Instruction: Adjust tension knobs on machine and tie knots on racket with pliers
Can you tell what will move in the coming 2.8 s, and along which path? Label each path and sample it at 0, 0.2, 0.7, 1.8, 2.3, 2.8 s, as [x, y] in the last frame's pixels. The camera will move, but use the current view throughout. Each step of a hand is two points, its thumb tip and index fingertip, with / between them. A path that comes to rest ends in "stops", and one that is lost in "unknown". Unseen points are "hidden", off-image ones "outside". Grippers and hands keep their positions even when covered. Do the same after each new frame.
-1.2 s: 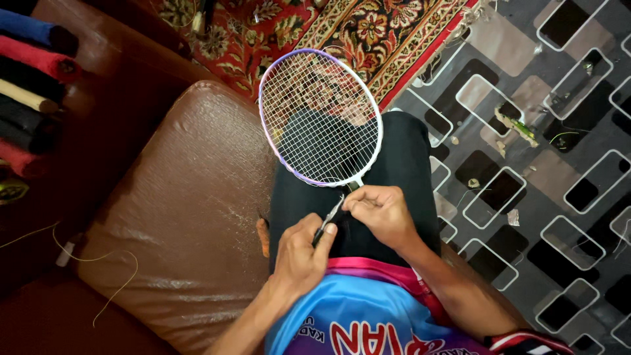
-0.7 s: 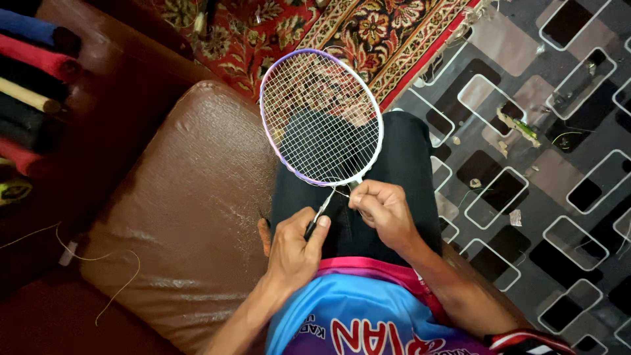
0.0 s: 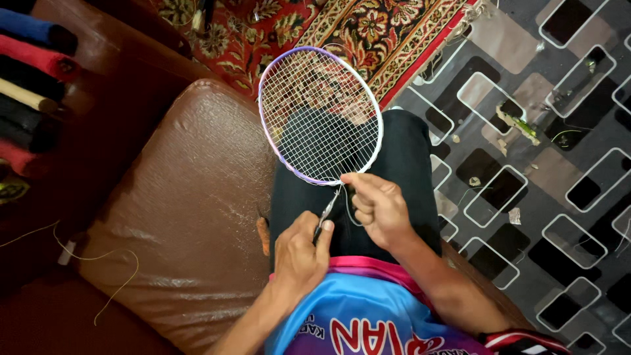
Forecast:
small metal pliers with black handles: [327, 210] [323, 210] [304, 189] [332, 188] [333, 190] [331, 195]
left hand: [326, 224]/[316, 238] [324, 223]/[313, 236] [318, 194]/[315, 201] [338, 187]/[326, 209] stops
right hand: [356, 180]/[343, 179] [337, 194]/[333, 185] [343, 191]/[337, 194] [342, 187]/[341, 178] [346, 185]/[341, 188] [345, 189]/[343, 190]

